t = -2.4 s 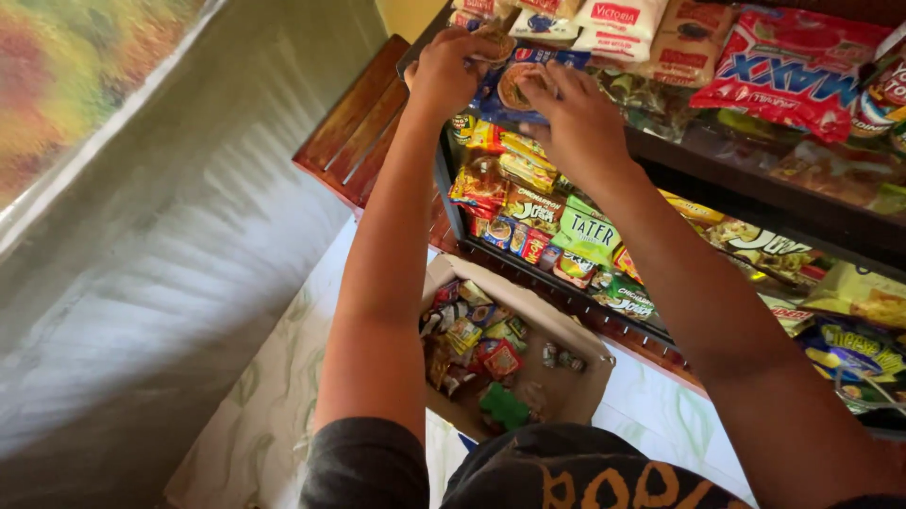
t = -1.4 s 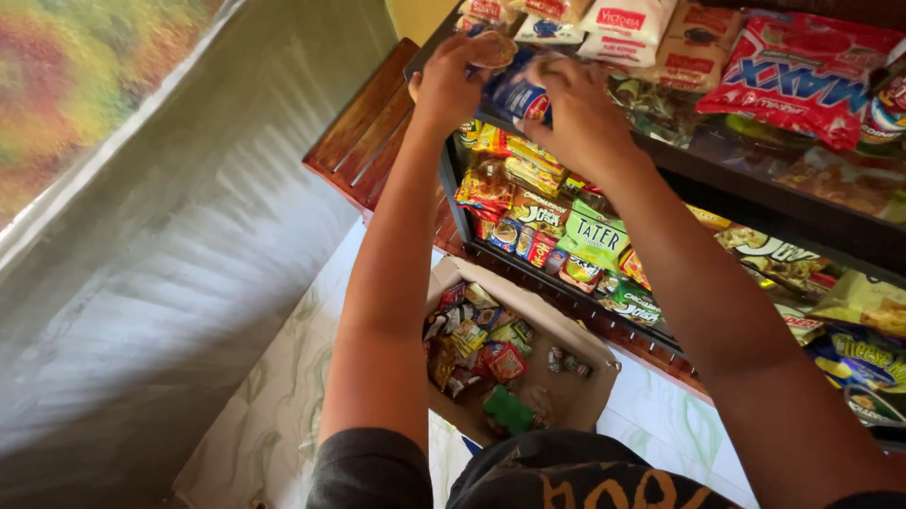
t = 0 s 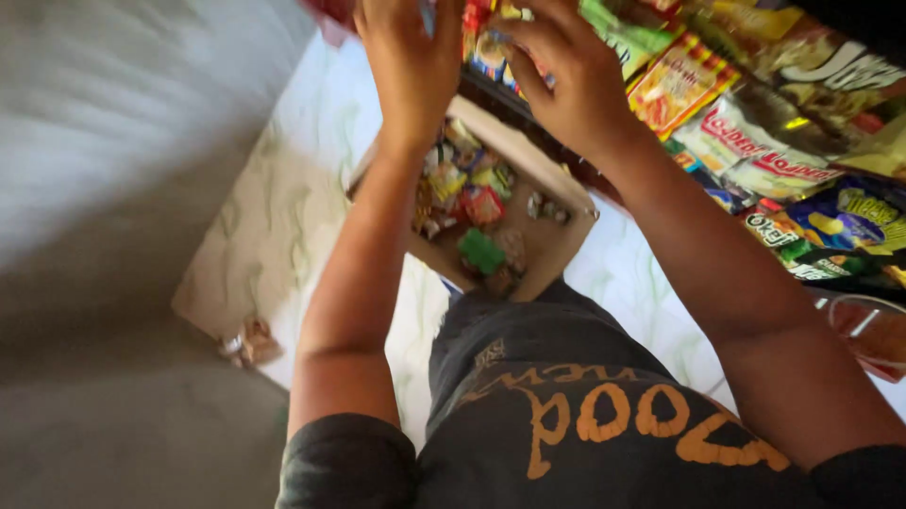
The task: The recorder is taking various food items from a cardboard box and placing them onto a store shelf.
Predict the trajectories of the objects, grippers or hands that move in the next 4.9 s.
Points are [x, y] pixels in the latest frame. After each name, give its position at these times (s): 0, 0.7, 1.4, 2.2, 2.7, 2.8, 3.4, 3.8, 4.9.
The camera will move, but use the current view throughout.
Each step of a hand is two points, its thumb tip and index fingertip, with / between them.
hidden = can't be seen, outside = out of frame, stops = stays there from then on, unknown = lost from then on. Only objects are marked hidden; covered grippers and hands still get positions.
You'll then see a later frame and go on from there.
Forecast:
red Oishi prawn cracker bag: [481, 206] [481, 206] [478, 205] [461, 193] [483, 197] [506, 191] [546, 177] [554, 175] [682, 36]
right hand: [515, 54]/[511, 31] [527, 247]/[524, 241] [487, 217]/[484, 219] [460, 193]/[464, 186] [495, 190]/[491, 186] [518, 181]/[510, 180] [572, 152]/[569, 142] [585, 151]/[586, 138] [690, 39]/[733, 34]

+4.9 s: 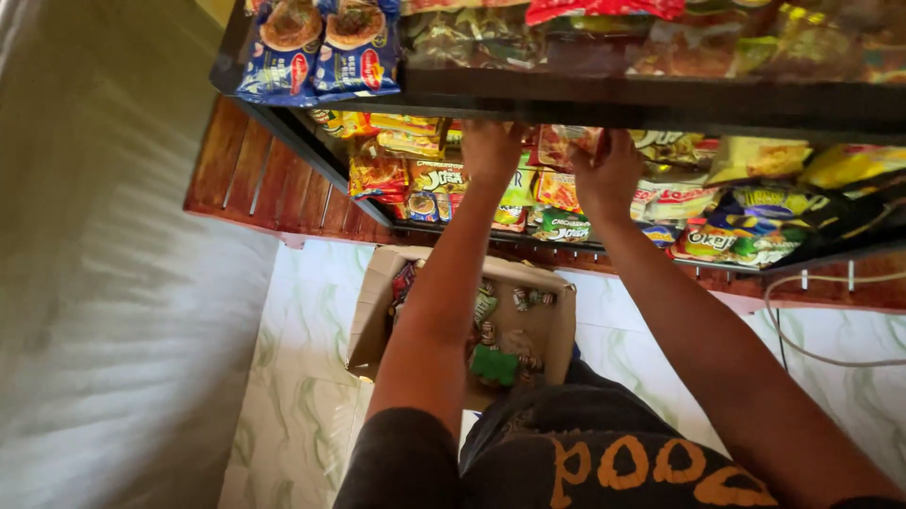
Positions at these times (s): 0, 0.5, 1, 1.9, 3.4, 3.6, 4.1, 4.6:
red Oishi prawn cracker bag: [563, 143] [552, 134] [540, 134] [509, 130] hidden hidden hidden hidden
left hand: [523, 121]/[497, 96] [515, 109]/[490, 101] [510, 110]/[474, 99] [473, 157]/[462, 119] [427, 90]/[413, 79] [420, 104]/[406, 96] [434, 268]/[430, 262] [443, 334]/[446, 337]
right hand: [570, 147]/[599, 132] [563, 133]/[588, 122] [560, 131]/[580, 119] [525, 120]/[541, 119] [476, 83]/[475, 82] [479, 98]/[477, 105] [474, 233]/[473, 238] [501, 309]/[501, 309]

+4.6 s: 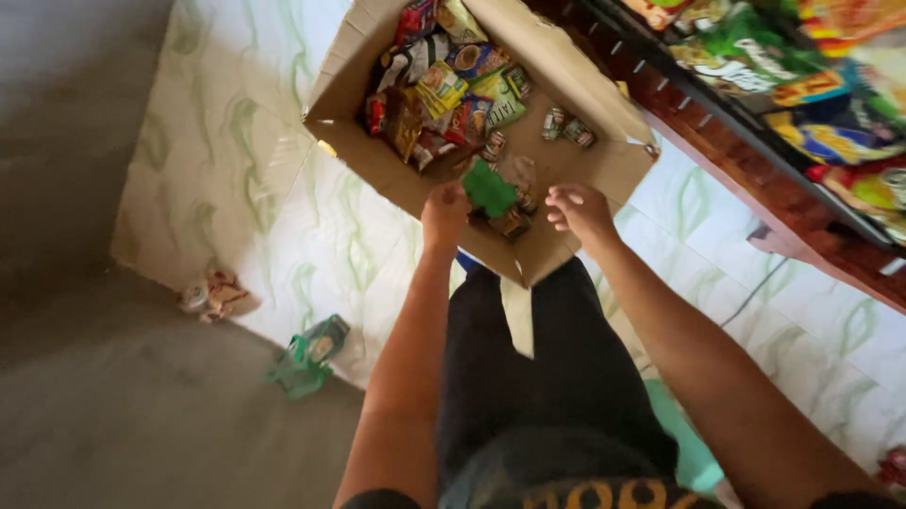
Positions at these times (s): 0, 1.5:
red and blue snack packet: [467, 123] [483, 152]
left hand: [464, 189]/[466, 191] [479, 150]/[477, 143]
right hand: [555, 193]/[553, 190] [488, 156]/[490, 148]

